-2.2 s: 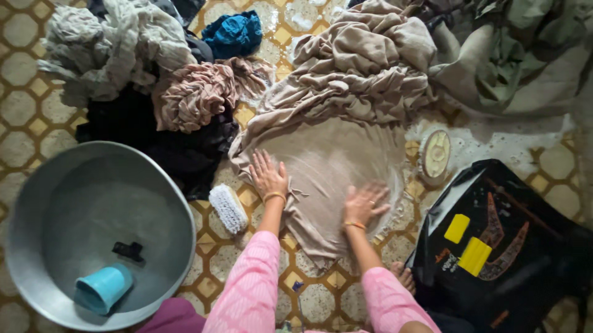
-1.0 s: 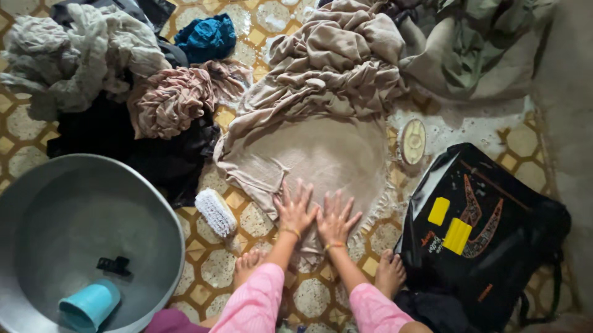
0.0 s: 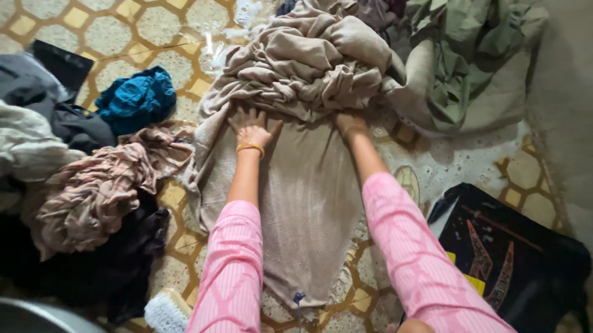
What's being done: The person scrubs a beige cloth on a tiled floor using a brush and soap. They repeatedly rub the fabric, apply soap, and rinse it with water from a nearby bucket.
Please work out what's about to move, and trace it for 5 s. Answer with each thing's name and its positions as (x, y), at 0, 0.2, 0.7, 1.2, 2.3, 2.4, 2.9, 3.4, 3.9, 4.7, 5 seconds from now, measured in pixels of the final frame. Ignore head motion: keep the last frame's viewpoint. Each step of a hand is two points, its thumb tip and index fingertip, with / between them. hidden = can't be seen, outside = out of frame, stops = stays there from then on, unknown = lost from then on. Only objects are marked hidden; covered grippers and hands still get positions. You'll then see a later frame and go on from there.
beige cloth: (298, 125) (295, 128) (290, 134) (282, 130) (282, 138) (281, 139) (274, 141) (280, 139) (284, 141) (286, 134) (290, 130)
oval cream scrub brush: (406, 183) (406, 183) (406, 183) (394, 179) (316, 227) (316, 227) (316, 227) (316, 227) (316, 227) (307, 226) (310, 232)
left hand: (282, 122)/(263, 106) (289, 144)/(271, 130) (295, 283)/(284, 260) (304, 288)/(289, 263) (300, 273)/(291, 274) (302, 278)/(287, 278) (277, 246)/(286, 248) (273, 230)/(284, 229) (234, 214)/(244, 210) (309, 298)/(312, 288) (312, 286)/(318, 278)
right hand: (328, 110)/(334, 105) (323, 144)/(335, 137) (307, 284)/(309, 261) (371, 182)/(397, 162) (304, 306)/(304, 291) (307, 305)/(304, 295) (307, 263)/(307, 259) (322, 258)/(322, 254) (320, 267)/(319, 264) (294, 230)/(301, 205) (297, 235)/(291, 210)

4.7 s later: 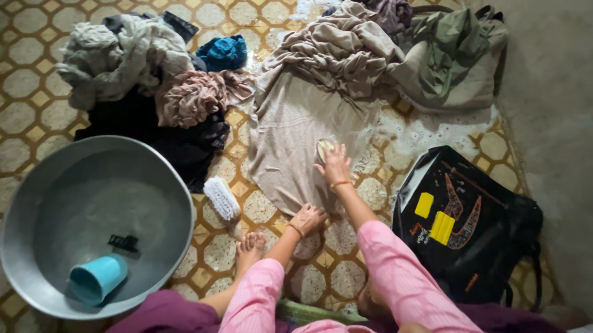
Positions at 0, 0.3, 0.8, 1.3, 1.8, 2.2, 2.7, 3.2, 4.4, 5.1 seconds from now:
beige cloth: (320, 97) (322, 96) (329, 102) (320, 105) (316, 96) (328, 95) (336, 100) (333, 96) (332, 114) (335, 110)
oval cream scrub brush: (328, 154) (330, 157) (384, 117) (361, 117) (334, 101) (307, 137) (294, 155) (291, 182) (354, 147) (334, 114)
left hand: (323, 224)/(325, 217) (326, 214)/(331, 210) (331, 249)/(340, 236) (335, 258)/(351, 231) (338, 255)/(353, 227) (344, 256)/(355, 228) (355, 257)/(356, 228) (360, 251)/(361, 222) (328, 258)/(320, 253) (335, 258)/(327, 254)
right hand: (318, 166)/(325, 148) (319, 169)/(317, 149) (368, 123)/(370, 108) (343, 130)/(342, 115) (324, 120)/(321, 103) (300, 149)/(299, 131) (287, 166)/(282, 151) (282, 200)/(276, 185) (343, 154)/(343, 142) (322, 118)/(324, 102)

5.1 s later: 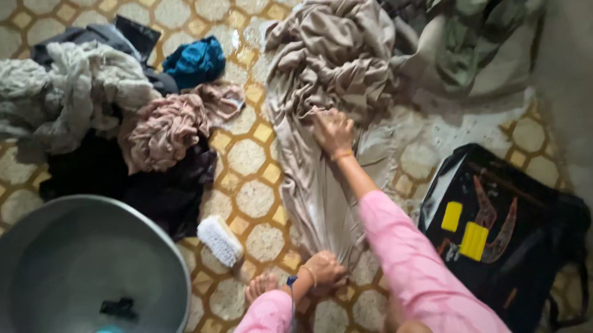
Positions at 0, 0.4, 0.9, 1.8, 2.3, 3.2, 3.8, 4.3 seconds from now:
beige cloth: (329, 111) (332, 117) (335, 117) (329, 115) (338, 125) (336, 103) (340, 121) (342, 116)
oval cream scrub brush: (329, 127) (291, 163) (345, 187) (346, 237) (356, 218) (358, 183) (360, 225) (380, 193)
left hand: (346, 284)/(336, 279) (350, 286)/(341, 282) (350, 280)/(344, 276) (346, 286)/(344, 275) (353, 289)/(347, 281) (363, 227)/(361, 216) (344, 262)/(335, 255) (348, 262)/(338, 256)
right hand: (315, 127)/(315, 109) (276, 170)/(280, 162) (336, 196)/(334, 182) (332, 244)/(326, 227) (345, 219)/(342, 213) (345, 192)/(345, 168) (350, 229)/(346, 218) (365, 194)/(367, 179)

